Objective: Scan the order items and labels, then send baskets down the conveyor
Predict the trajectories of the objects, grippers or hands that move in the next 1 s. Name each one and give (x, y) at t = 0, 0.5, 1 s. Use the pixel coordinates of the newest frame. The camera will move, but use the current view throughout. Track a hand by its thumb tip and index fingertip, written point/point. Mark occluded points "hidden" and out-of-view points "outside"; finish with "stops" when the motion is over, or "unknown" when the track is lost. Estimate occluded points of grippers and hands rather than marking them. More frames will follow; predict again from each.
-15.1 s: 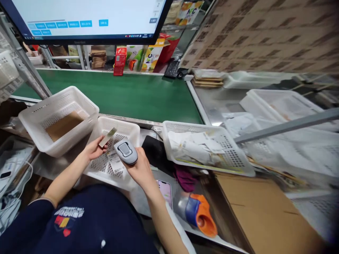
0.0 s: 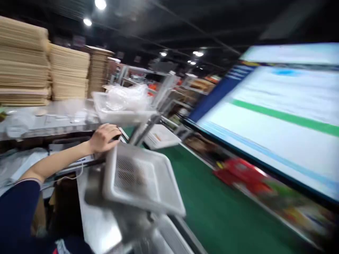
white plastic basket: (143, 178) (141, 173) outside
left hand: (119, 141)/(122, 135) (117, 179)/(116, 172) outside

